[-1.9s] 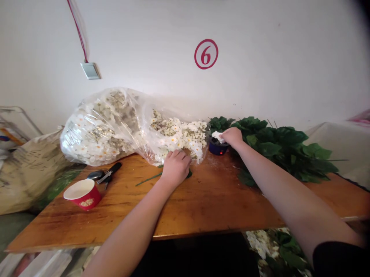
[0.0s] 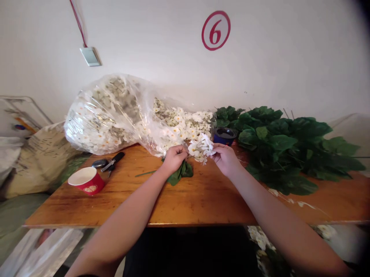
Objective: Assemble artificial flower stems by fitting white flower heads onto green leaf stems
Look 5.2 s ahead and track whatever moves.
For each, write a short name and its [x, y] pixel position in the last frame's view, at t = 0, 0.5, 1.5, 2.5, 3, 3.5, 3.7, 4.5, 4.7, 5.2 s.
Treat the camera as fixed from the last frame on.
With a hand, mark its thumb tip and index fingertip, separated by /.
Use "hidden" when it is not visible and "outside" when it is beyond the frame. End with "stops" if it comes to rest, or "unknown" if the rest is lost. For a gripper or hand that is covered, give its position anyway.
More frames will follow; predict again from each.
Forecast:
left hand: [186, 155]/[186, 158] [189, 155]/[187, 158] [193, 154]/[189, 157] [194, 154]/[190, 157] [194, 155]/[190, 158] [195, 157]/[191, 160] [195, 157]/[191, 161] [194, 160]/[191, 162] stops
right hand: [211, 149]/[211, 147] [211, 149]/[213, 146] [213, 147]/[214, 145] [214, 147]/[214, 146] [210, 147]/[212, 147] [205, 154]/[205, 152] [204, 153]/[205, 154] [204, 158]/[205, 160] [204, 158]/[204, 159] [201, 156]/[204, 158]

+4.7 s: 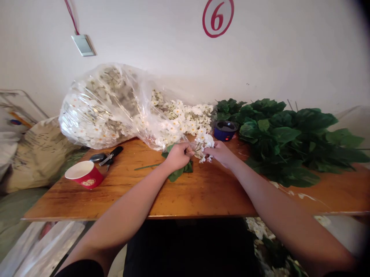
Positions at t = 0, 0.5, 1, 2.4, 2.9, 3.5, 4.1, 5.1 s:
green leafy stem with white blossoms: [184, 168] [184, 168] [184, 169] [188, 156] [189, 148] [193, 153] [190, 153] [189, 162]
bunch of white flower heads: [207, 144] [205, 144] [203, 146] [213, 131] [222, 127] [222, 128] [217, 132] [203, 130]
left hand: [193, 153]/[190, 156] [193, 154]/[191, 157] [191, 156]/[190, 159] [192, 143]/[186, 146] [194, 151]/[186, 145] [187, 153]/[191, 148] [184, 148]/[187, 139] [188, 155]/[190, 145]
right hand: [203, 151]/[204, 152] [200, 149]/[203, 151] [198, 151]/[202, 154] [211, 138]/[215, 145] [219, 135]/[222, 142] [219, 133]/[221, 141] [215, 137]/[217, 144] unknown

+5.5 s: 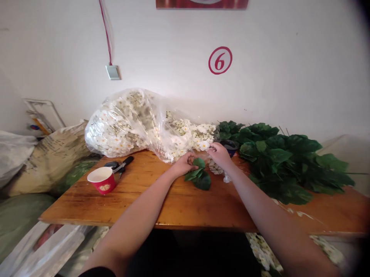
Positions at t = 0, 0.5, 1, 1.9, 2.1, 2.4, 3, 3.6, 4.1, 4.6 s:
bunch of white flower heads: [205, 145] [207, 147] [207, 150] [205, 146] [202, 149] [197, 148] [199, 147] [195, 147] [202, 148] [201, 149]
left hand: [199, 169]/[197, 159] [198, 164]/[195, 156] [196, 165]/[195, 155] [199, 156]/[198, 154] [197, 157]/[195, 154] [200, 157]/[198, 157] [198, 153]/[196, 158] [200, 156]/[198, 158] [202, 158]/[200, 161] [196, 152]/[195, 156]
right hand: [208, 151]/[207, 147] [208, 150]/[208, 151] [208, 152]/[209, 151] [208, 151]/[208, 148] [206, 153]/[205, 151] [204, 154]/[201, 152] [202, 157]/[202, 149] [206, 156]/[202, 155] [209, 152]/[212, 144] [203, 154]/[205, 151]

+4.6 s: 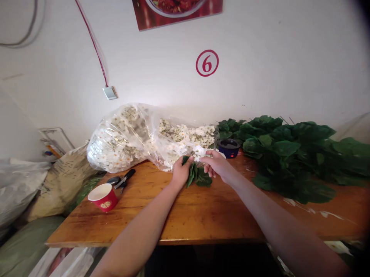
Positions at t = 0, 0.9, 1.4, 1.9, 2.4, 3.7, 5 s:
bunch of white flower heads: [198, 153] [192, 153] [196, 156] [200, 160] [200, 163] [228, 134] [228, 137]
left hand: [193, 157]/[193, 162] [196, 161]/[196, 166] [196, 164]/[198, 164] [195, 170]/[196, 172] [199, 171]/[197, 172] [192, 167]/[191, 172] [194, 167]/[193, 169]
right hand: [200, 158]/[203, 155] [204, 148]/[198, 156] [199, 164]/[200, 147] [198, 170]/[197, 145] [200, 164]/[198, 163] [227, 132]/[229, 132] [223, 134]/[226, 131]

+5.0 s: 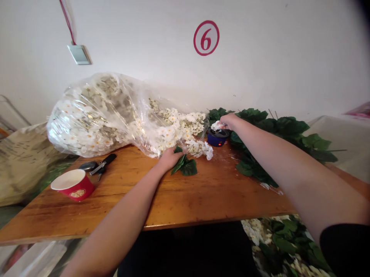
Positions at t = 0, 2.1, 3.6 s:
bunch of white flower heads: [218, 126] [200, 146] [200, 147]
right hand: [214, 122]/[217, 119] [202, 147]/[201, 143] [204, 150]/[201, 144]

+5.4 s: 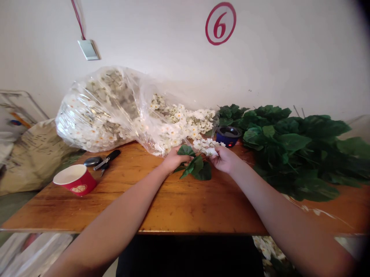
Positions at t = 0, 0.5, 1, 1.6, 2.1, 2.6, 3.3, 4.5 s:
bunch of white flower heads: [205, 147] [205, 145] [205, 144] [205, 143] [201, 143] [202, 144] [202, 146] [203, 139]
right hand: [209, 151]/[207, 144] [211, 139]/[206, 143] unknown

